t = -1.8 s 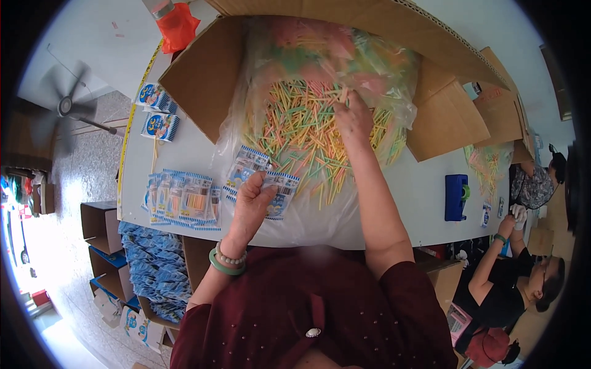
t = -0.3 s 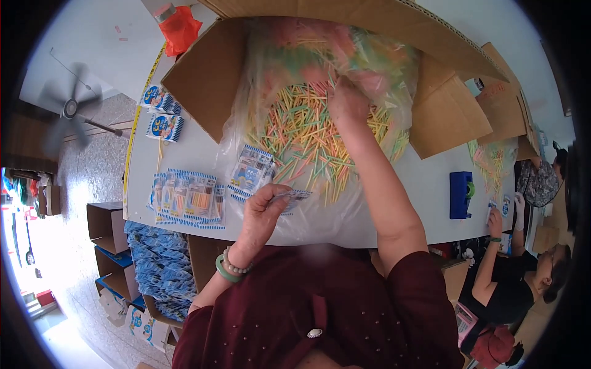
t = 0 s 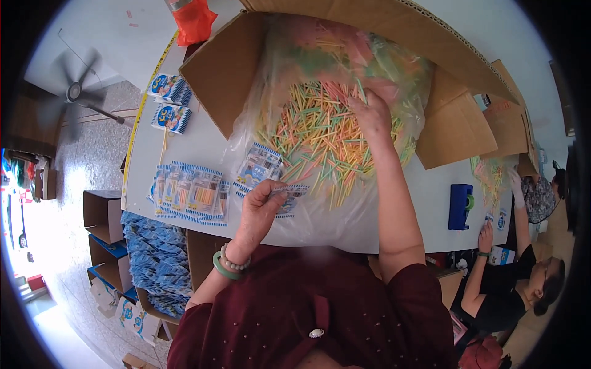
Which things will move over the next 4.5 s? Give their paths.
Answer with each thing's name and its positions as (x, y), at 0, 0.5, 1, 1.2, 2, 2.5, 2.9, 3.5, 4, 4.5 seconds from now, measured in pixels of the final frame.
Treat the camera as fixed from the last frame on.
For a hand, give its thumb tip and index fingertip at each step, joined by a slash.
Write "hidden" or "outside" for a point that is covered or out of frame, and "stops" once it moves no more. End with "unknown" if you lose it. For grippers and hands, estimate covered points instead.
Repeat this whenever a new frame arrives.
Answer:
blue-striped clear packet: (291, 197) (311, 215) (314, 219) (319, 225) (270, 189) (292, 187) (296, 196) (307, 202) (314, 208) (316, 212)
bunch of colored candy sticks: (358, 94) hidden hidden hidden hidden hidden hidden (335, 167) (329, 179) (329, 181)
left hand: (284, 196)/(287, 192) (300, 214)/(304, 210) (297, 214)/(307, 210) (299, 224)/(311, 218) (264, 186)/(266, 183) (286, 179)/(294, 176) (288, 186)/(290, 184) (304, 194)/(297, 196) (312, 200)/(307, 203) (315, 204)/(311, 206)
right hand: (350, 101)/(357, 93) (285, 203)/(286, 192) (285, 207)/(286, 197) (286, 202)/(285, 193) (291, 185)/(291, 176) (305, 195)/(304, 188) (321, 178)/(324, 175) (317, 162)/(321, 161) (341, 160)/(337, 162) (341, 163)/(339, 164)

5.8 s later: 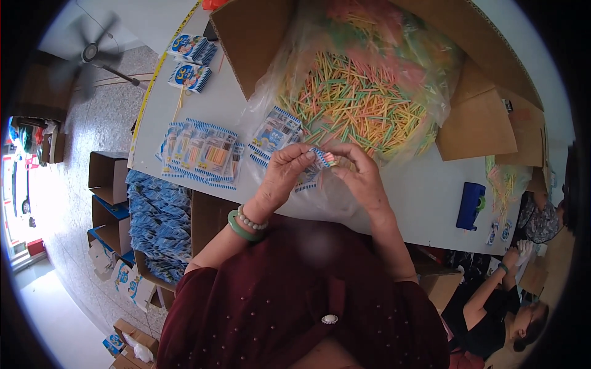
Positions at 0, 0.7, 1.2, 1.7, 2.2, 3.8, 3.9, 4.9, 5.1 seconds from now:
blue-striped clear packet: (312, 169) (314, 159) (244, 146) hidden hidden hidden hidden hidden hidden
bunch of colored candy sticks: hidden hidden hidden hidden hidden (343, 130) (335, 142) (335, 161) (335, 162)
left hand: (311, 156)/(319, 155) (308, 170)/(313, 155) (236, 149)/(236, 151) (286, 159)/(290, 156) (313, 173)/(314, 172) (320, 164)/(315, 138) (327, 164)/(319, 133) (322, 155)/(329, 138) (337, 166)/(347, 148)
right hand: (333, 169)/(332, 146) (331, 161)/(327, 156) (302, 184)/(298, 179) (370, 143)/(364, 131) (368, 108)/(361, 92) (352, 120)/(351, 111) (337, 133)/(337, 123) (324, 157)/(326, 152) (325, 157)/(327, 151)

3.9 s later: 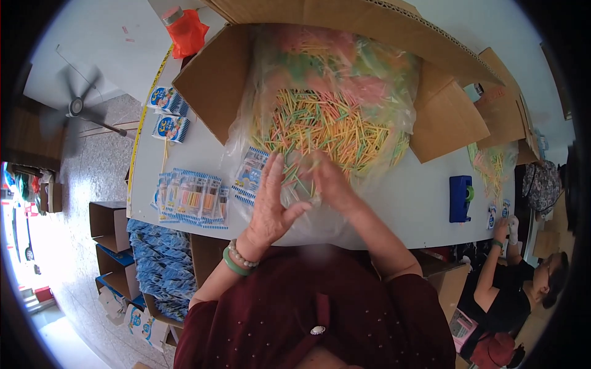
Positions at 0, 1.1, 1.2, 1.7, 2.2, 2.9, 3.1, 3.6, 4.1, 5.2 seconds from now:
blue-striped clear packet: (252, 171) (252, 171) (252, 171) (260, 169) (262, 176) (298, 181) (303, 181) (311, 189) (314, 194) (315, 195)
bunch of colored candy sticks: (310, 170) (314, 187) (315, 187) (317, 190) (319, 188) (322, 185) (325, 185) (338, 168) (328, 178) (331, 183)
left hand: (303, 192)/(290, 166) (300, 184)/(302, 167) (316, 192)/(321, 173) (256, 169)/(241, 161) (244, 168)/(239, 170) (291, 184)/(284, 188) (293, 184)/(288, 189) (301, 191)/(301, 186) (310, 196)/(309, 193) (312, 196)/(314, 194)
right hand: (310, 161)/(309, 152) (303, 185)/(304, 180) (304, 185)/(305, 179) (303, 188)/(306, 181) (307, 181)/(305, 175) (301, 185)/(300, 178) (304, 180)/(303, 175) (360, 138)/(339, 138) (336, 171)/(333, 162) (342, 155)/(333, 161)

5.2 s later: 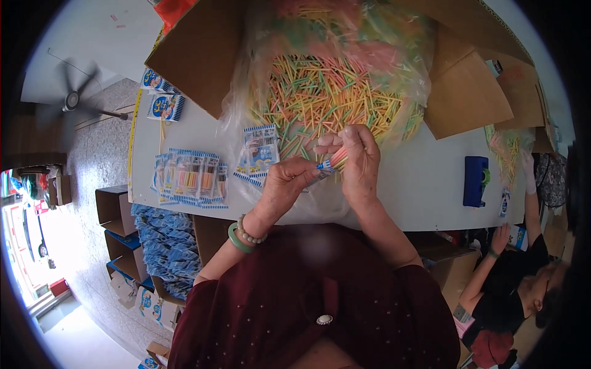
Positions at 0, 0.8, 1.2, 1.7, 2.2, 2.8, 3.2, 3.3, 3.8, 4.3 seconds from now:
blue-striped clear packet: (319, 173) (316, 179) (307, 159) (300, 157) (296, 173) (234, 181) hidden hidden hidden hidden
bunch of colored candy sticks: (338, 159) (334, 163) (322, 147) (306, 154) hidden hidden hidden hidden hidden hidden
left hand: (317, 173)/(319, 170) (312, 170)/(318, 169) (300, 155)/(309, 157) (302, 166)/(303, 146) (293, 179)/(293, 171) (227, 177)/(221, 181) (165, 167)/(162, 178) (167, 166)/(165, 180) (176, 174)/(171, 181) (178, 174)/(173, 182)
right hand: (350, 128)/(340, 135) (340, 141)/(337, 150) (324, 156)/(320, 138) (318, 161)/(313, 151) (293, 180)/(289, 169) (236, 191)/(237, 191) (227, 189)/(242, 189) (224, 184)/(241, 186) (212, 178)/(235, 174) (212, 182)/(233, 175)

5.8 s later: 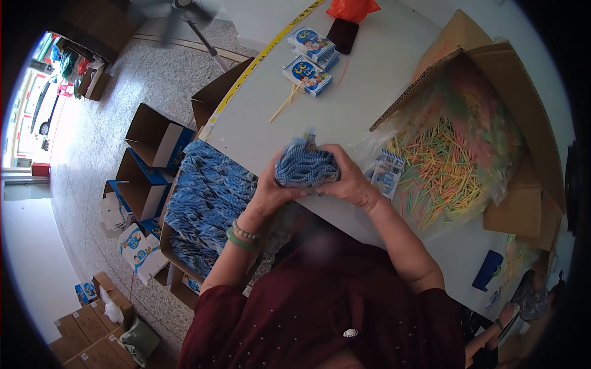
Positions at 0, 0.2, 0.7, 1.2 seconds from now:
stack of filled candy packets: (307, 165) (305, 169) (295, 175) (292, 187)
left hand: (305, 196)/(285, 145) (305, 199)/(289, 151) (299, 200)/(292, 156) (321, 197)/(306, 156)

